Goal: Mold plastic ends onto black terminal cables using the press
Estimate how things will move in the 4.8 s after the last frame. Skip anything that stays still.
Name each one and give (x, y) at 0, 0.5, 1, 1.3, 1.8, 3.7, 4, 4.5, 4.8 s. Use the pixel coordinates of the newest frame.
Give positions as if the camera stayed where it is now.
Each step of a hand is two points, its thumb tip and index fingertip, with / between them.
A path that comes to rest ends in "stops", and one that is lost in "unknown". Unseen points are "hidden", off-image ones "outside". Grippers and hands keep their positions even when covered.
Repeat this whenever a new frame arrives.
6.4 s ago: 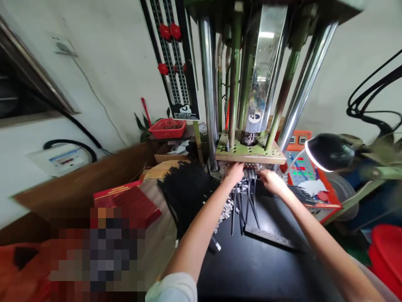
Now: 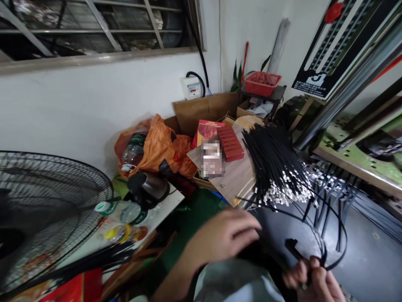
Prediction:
slotted metal jig bar: (308, 263) (308, 263) (308, 263) (308, 263) (335, 279) (311, 262) (303, 257) (307, 265) (309, 264)
batch of black terminal cables: (303, 237) (325, 260) (354, 289) (357, 291) outside outside outside outside outside
left hand: (253, 230)/(257, 226) (234, 185)/(237, 194) (322, 300)/(323, 292) (325, 298)/(316, 282) outside (308, 255)/(309, 263) (307, 250)/(307, 257) (303, 254)/(306, 265) (301, 256)/(318, 257)

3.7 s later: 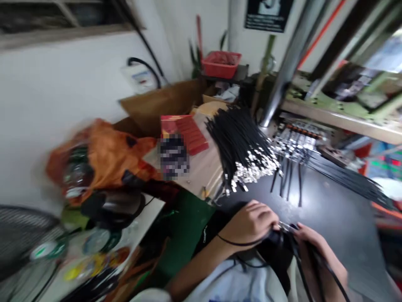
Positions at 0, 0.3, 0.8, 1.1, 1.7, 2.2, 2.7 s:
slotted metal jig bar: (284, 226) (275, 225) (279, 230) (281, 229) (289, 227) (285, 227) (284, 227)
batch of black terminal cables: (298, 260) (292, 260) (295, 267) (296, 267) (305, 278) (301, 286) (301, 270)
single black terminal cable: hidden hidden hidden hidden (280, 159) (307, 190) (334, 284)
left hand: (275, 224)/(277, 230) (273, 220)/(274, 226) (272, 224)/(275, 233) (270, 226)/(283, 223) (271, 232)/(282, 230) (268, 223)/(280, 219) (272, 220)/(282, 221)
right hand: (303, 244)/(295, 239) (303, 241)/(293, 237) (308, 245)/(299, 237) (313, 240)/(303, 239) (286, 176)/(281, 169) (324, 225)/(321, 218) (318, 242)/(318, 246)

